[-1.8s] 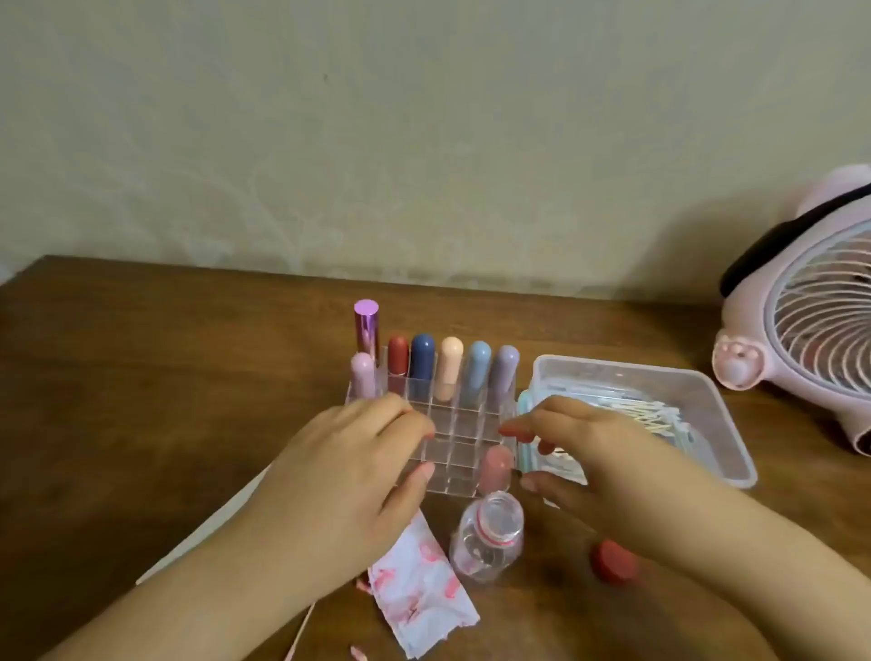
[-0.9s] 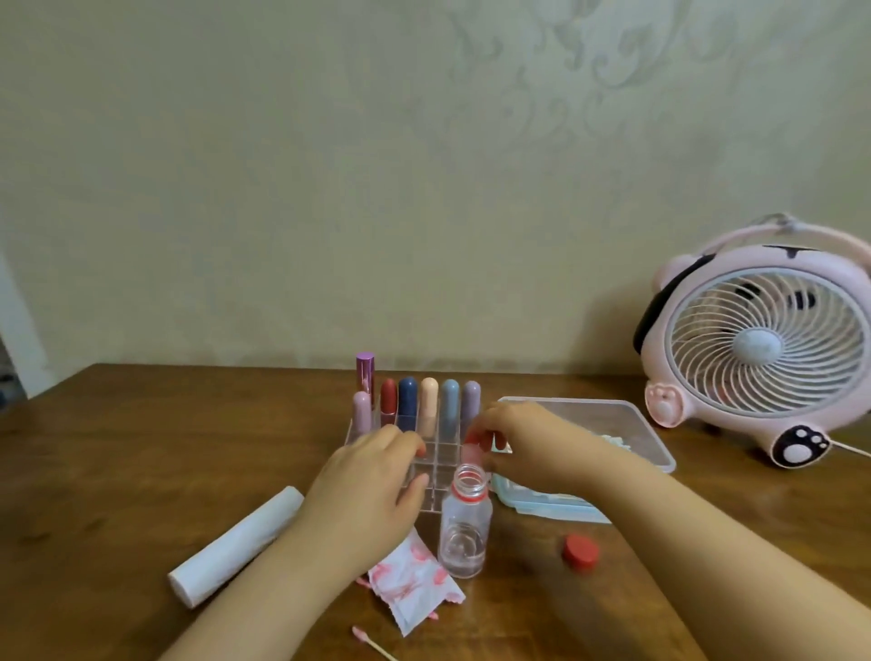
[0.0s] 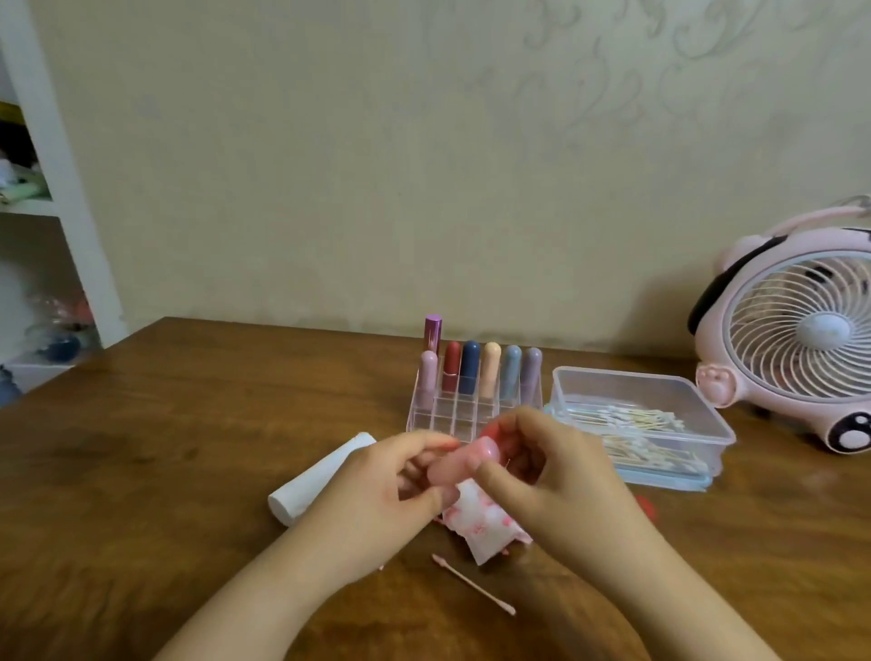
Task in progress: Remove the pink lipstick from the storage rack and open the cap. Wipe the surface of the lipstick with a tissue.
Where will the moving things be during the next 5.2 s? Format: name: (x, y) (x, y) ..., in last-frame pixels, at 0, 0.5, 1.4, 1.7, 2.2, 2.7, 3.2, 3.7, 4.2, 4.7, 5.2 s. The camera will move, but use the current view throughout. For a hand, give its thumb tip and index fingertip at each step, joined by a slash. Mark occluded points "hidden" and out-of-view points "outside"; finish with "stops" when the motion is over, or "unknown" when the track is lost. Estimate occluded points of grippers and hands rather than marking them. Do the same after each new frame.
pink lipstick tube: (448, 469) (427, 454) (384, 473) (388, 479) (444, 454) (475, 485) (481, 466) (493, 450) (484, 459) (411, 461) (418, 458)
translucent pink lipstick cap: (480, 452) (516, 449) (410, 539) (417, 542) stops
pink-stained white tissue: (483, 526) (483, 526) (483, 526) (483, 526) (483, 526) (483, 526) (483, 526) (483, 526) (483, 526) (469, 509) (470, 477)
left hand: (460, 485)/(476, 450) (435, 471)/(445, 443) (405, 485)/(395, 464) (406, 486)/(399, 466) (460, 485)/(469, 464) (488, 499)/(512, 508) (512, 516)/(495, 478) (498, 483)/(505, 470) (496, 502)/(501, 454) (427, 475)/(423, 457) (433, 473)/(429, 453)
right hand: (466, 454)/(469, 447) (500, 451)/(503, 441) (400, 524)/(418, 499) (455, 513)/(461, 480) (476, 467)/(459, 433) (488, 477)/(459, 444) (468, 463)/(456, 454) (480, 458)/(467, 452) (474, 466)/(457, 442) (494, 527)/(451, 493) (497, 473)/(476, 465)

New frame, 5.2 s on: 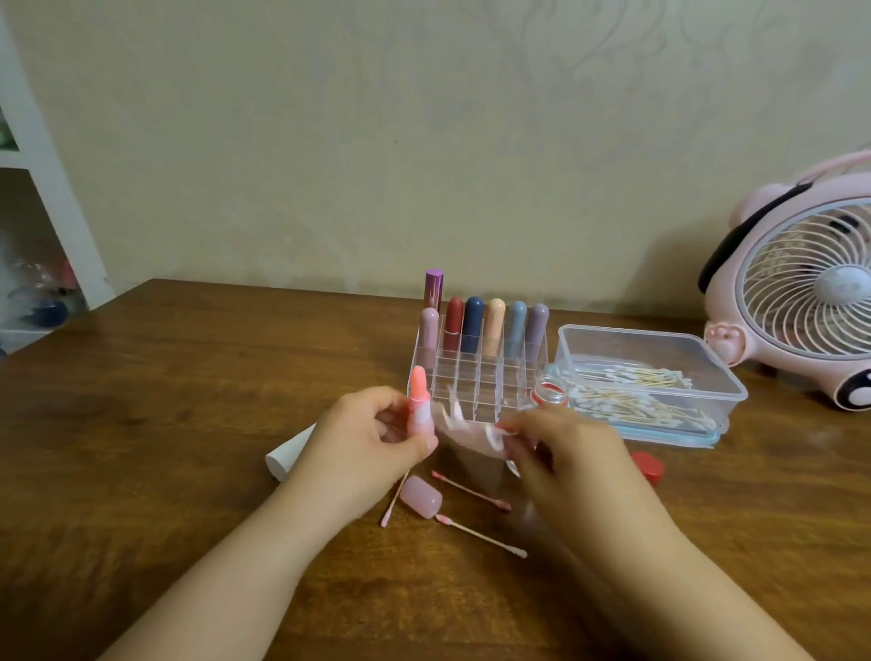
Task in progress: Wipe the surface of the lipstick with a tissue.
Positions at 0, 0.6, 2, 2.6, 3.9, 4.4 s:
pink lipstick tube: (421, 416) (449, 405) (416, 370) (443, 401) (471, 409) (465, 400)
pink-stained white tissue: (475, 435) (502, 394) (469, 453) (504, 424) (504, 427) (517, 414)
left hand: (437, 431)/(432, 411) (480, 430)/(465, 400) (438, 417)/(445, 382) (471, 454)/(472, 416) (501, 451)/(496, 423) (484, 442)/(478, 408)
right hand: (504, 430)/(482, 422) (517, 408)/(505, 412) (494, 422)/(528, 317) (542, 384)/(520, 392) (486, 416)/(453, 387) (528, 408)/(487, 408)

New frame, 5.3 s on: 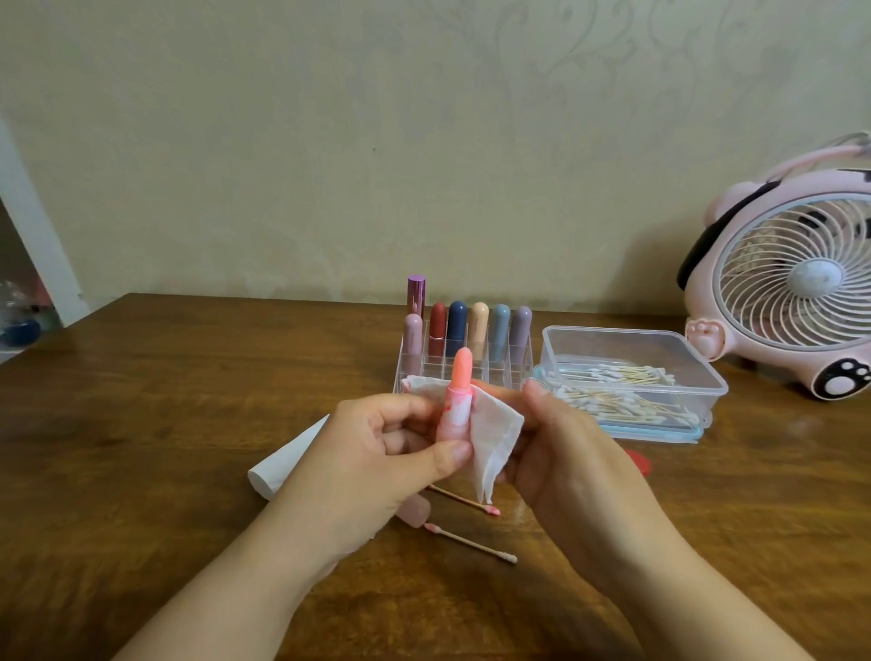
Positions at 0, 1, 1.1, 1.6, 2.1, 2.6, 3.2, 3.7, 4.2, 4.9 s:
pink lipstick tube: (457, 409) (504, 395) (508, 394) (519, 383) (526, 376) (522, 374) (524, 374) (522, 380) (519, 380) (502, 383)
left hand: (478, 452)/(479, 413) (503, 459)/(499, 441) (505, 463)/(500, 439) (490, 442)/(522, 426) (490, 435)/(527, 415) (488, 436)/(530, 424) (487, 436)/(526, 421) (481, 433)/(516, 418) (488, 440)/(503, 415) (483, 442)/(492, 410)
right hand: (515, 385)/(441, 397) (493, 402)/(448, 404) (485, 397)/(448, 397) (501, 399)/(454, 395) (504, 394)/(457, 392) (501, 381)/(460, 384) (505, 394)/(456, 390) (505, 401)/(461, 394) (503, 401)/(456, 394) (494, 403)/(447, 397)

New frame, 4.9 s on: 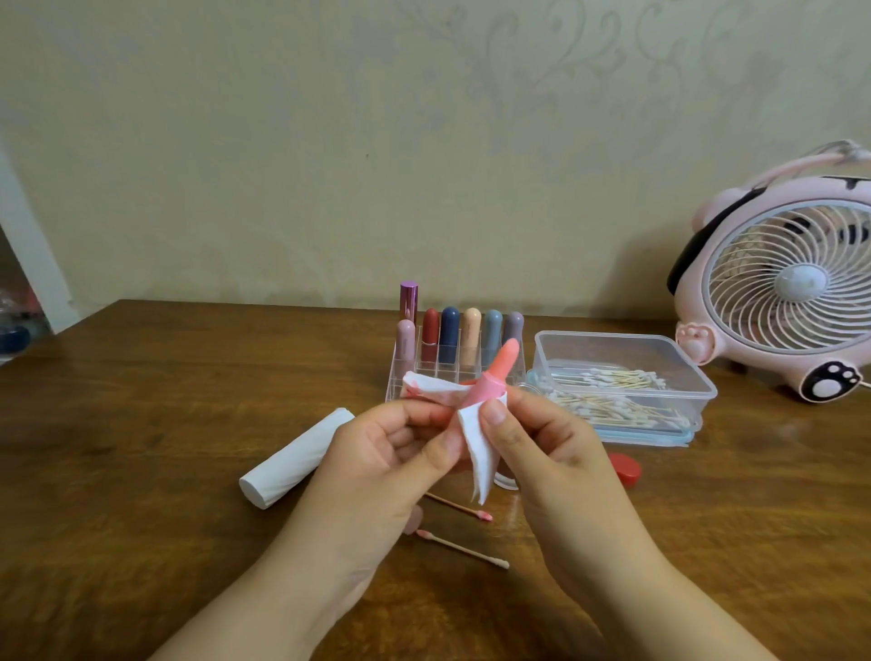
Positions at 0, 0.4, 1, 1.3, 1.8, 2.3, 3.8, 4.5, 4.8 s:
pink lipstick tube: (485, 393) (470, 399) (389, 431) stops
translucent pink lipstick cap: (412, 519) (412, 519) (412, 519) (412, 519) (412, 519) (402, 516) (455, 447) (468, 462) (465, 461)
pink-stained white tissue: (475, 435) (480, 450) (487, 467) (478, 481) (472, 485) (479, 486) (500, 483) (512, 474) (503, 491)
left hand: (473, 448)/(482, 416) (462, 440)/(466, 412) (401, 438)/(393, 428) (397, 432)/(387, 425) (397, 422)/(392, 433) (413, 492)/(435, 451) (456, 445)/(478, 444) (466, 459)/(482, 440) (470, 490)/(475, 437)
right hand: (484, 410)/(437, 404) (474, 415)/(458, 430) (468, 437)/(474, 456) (460, 447)/(450, 449) (456, 449)/(449, 450) (460, 453)/(447, 457) (483, 449)/(467, 443) (474, 448)/(481, 421) (472, 449)/(477, 427)

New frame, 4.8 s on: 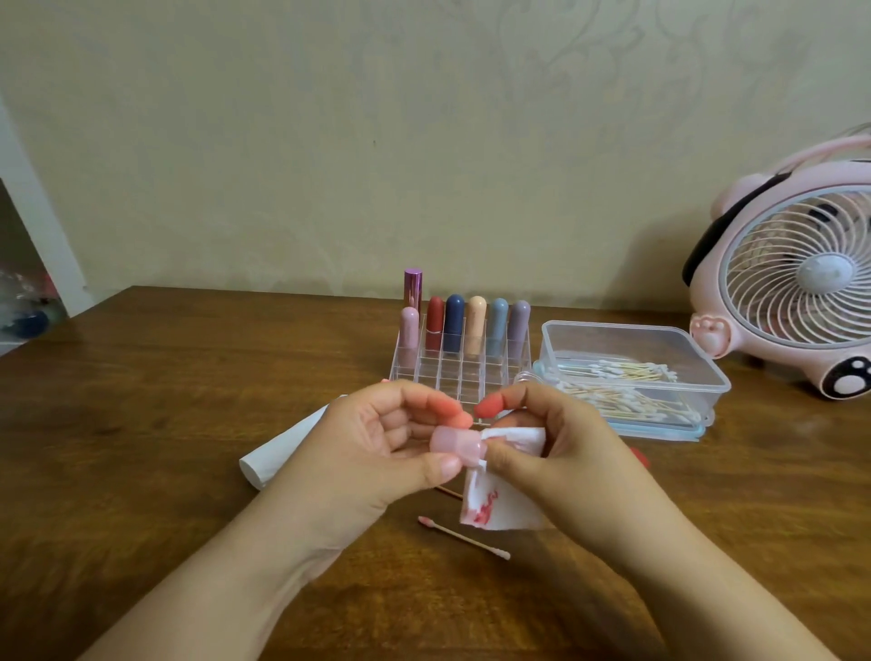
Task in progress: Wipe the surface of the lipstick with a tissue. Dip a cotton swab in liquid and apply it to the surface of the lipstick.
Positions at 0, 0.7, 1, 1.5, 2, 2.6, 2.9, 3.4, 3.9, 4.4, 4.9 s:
translucent pink lipstick cap: (457, 446) (401, 455) (366, 477) (358, 477) (365, 483) (368, 490) (369, 494) stops
pink-stained white tissue: (502, 480) (499, 474) (429, 454) (416, 469) (449, 476) stops
cotton swab with one pink tip: (463, 537) (463, 537) (463, 537) (463, 537) (447, 506) (594, 373) (616, 355) (583, 376) (557, 389) (607, 355) (604, 361)
small clear bottle with red neck ring: (523, 408) (523, 408) (523, 408) (523, 408) (523, 408) (523, 408) (532, 429) (522, 408) (515, 392) (532, 410) (543, 445)
left hand: (467, 478)/(473, 424) (430, 452)/(420, 440) (376, 462)/(368, 465) (373, 460)/(358, 465) (375, 454)/(367, 445) (491, 435)/(481, 384) (551, 451)/(503, 394) (527, 422)/(508, 365) (508, 406)/(508, 341) (557, 436)/(533, 384) (572, 456)/(527, 380)
right hand: (471, 436)/(476, 414) (482, 434)/(484, 434) (443, 468)/(444, 464) (427, 473)/(416, 454) (443, 499)/(436, 500) (588, 374)/(584, 382) (624, 346)/(622, 353) (592, 365)/(588, 367) (569, 392)/(560, 388) (621, 348)/(616, 353) (609, 367)/(611, 362)

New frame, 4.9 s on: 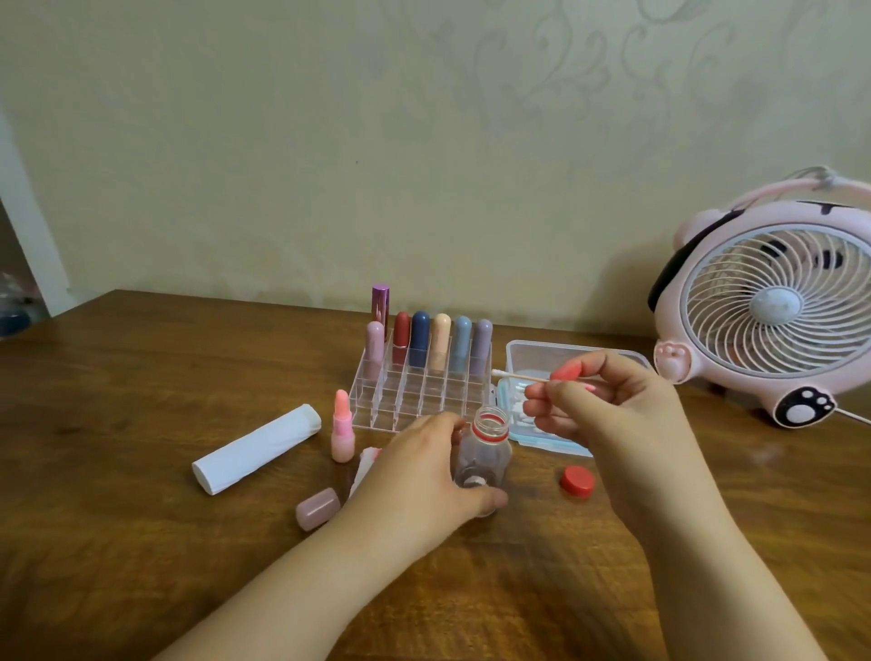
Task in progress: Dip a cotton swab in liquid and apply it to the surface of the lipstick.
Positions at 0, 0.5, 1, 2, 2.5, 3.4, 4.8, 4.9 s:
pink lipstick tube: (343, 428) (343, 428) (345, 427) (420, 357) (416, 385) (411, 390) (420, 388) (423, 386)
cotton swab with one pink tip: (540, 380) (468, 396) (405, 419) (500, 358) (482, 380) (477, 385) (489, 384) (490, 383)
small clear bottle with red neck ring: (483, 459) (467, 468) stops
left hand: (512, 472)/(478, 397) (358, 395)/(346, 415) (358, 430)/(338, 408) (439, 387)/(435, 368) (425, 413)/(418, 388) (430, 424)/(431, 390) (428, 429)/(445, 396) (431, 429)/(457, 403)
right hand: (545, 386)/(545, 381) (477, 390)/(477, 404) (417, 427)/(395, 424) (504, 372)/(491, 353) (483, 384)/(471, 377) (481, 390)/(466, 386) (484, 386)/(472, 386) (486, 387)/(475, 387)

